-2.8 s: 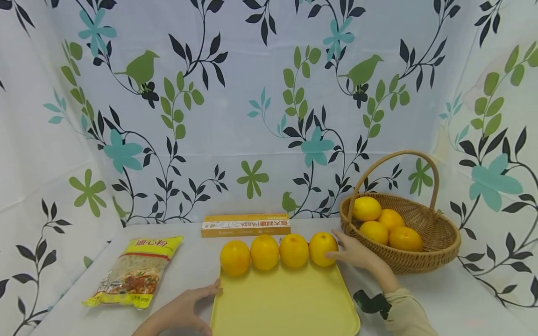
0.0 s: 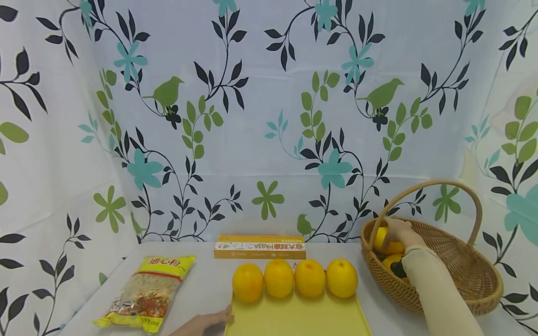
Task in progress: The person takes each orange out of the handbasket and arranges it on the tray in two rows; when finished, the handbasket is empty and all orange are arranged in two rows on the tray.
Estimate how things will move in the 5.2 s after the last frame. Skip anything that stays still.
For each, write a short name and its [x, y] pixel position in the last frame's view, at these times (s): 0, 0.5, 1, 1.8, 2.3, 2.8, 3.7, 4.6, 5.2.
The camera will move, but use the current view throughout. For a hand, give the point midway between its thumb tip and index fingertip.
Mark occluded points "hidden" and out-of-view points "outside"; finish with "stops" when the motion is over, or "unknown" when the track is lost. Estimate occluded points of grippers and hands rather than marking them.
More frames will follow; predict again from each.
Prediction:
orange: [384, 238] [391, 237] [407, 220] [401, 245] [333, 276] [269, 309] outside stops
right hand: [378, 235] [386, 229] [401, 208] [396, 233] [328, 262] [269, 295] outside outside [267, 306]

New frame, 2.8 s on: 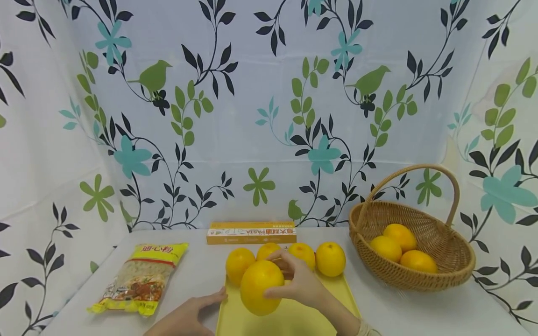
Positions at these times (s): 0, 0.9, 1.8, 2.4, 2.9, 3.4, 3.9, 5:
orange: [261, 287] [237, 327] stops
right hand: [261, 274] [234, 320] [233, 321] [259, 284] [287, 272] [350, 236] [387, 225] unknown

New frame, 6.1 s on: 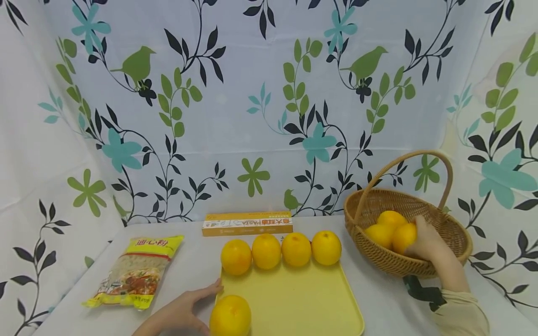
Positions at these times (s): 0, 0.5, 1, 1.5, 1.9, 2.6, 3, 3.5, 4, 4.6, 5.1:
orange: [409, 239] [399, 219] [382, 214] [330, 243] [302, 273] [282, 297] [277, 305] [274, 313] stops
right hand: [402, 235] [393, 213] [378, 209] [328, 235] [300, 264] [277, 292] [271, 298] [272, 305] [269, 306] [270, 304] [289, 270]

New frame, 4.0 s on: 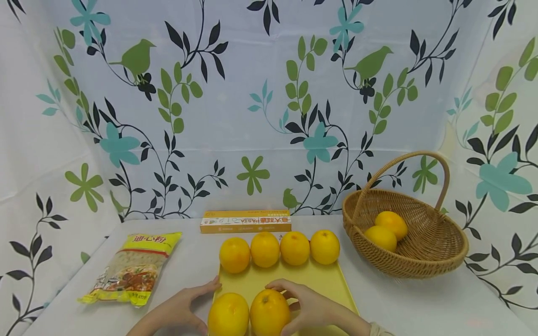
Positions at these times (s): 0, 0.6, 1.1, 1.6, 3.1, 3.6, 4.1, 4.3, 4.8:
orange: [380, 240] [380, 240] [380, 240] hidden hidden [395, 241] [398, 236] stops
right hand: [268, 305] [269, 303] [288, 269] [356, 218] unknown

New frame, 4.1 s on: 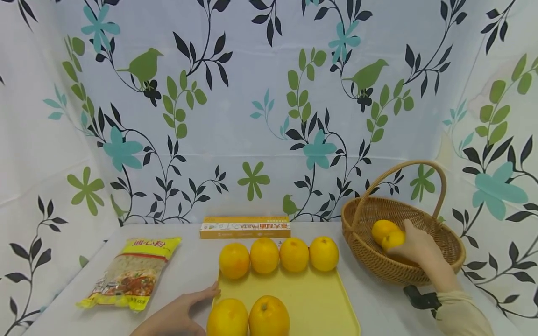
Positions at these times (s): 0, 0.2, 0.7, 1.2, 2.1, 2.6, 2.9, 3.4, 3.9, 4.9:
orange: [396, 242] [396, 240] [394, 240] [392, 237] [371, 242] [348, 253] [335, 263] [321, 276] [313, 292] [309, 312]
right hand: [389, 237] [384, 234] [388, 228] [390, 225] [369, 230] [344, 241] [331, 251] [317, 264] [309, 279] [305, 301]

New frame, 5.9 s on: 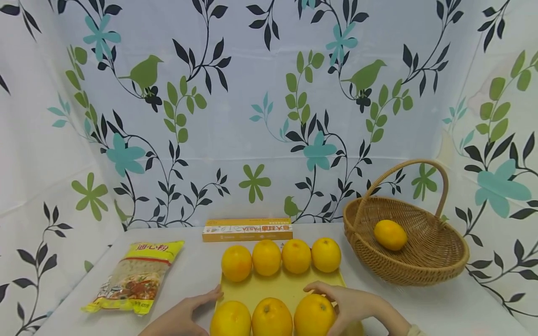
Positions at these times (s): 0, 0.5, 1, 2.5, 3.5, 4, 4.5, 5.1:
orange: [390, 235] [390, 235] [390, 235] [390, 235] [390, 237] [388, 226] [386, 215] [388, 213]
right hand: [309, 308] [309, 310] [312, 300] [374, 197] [383, 230] unknown

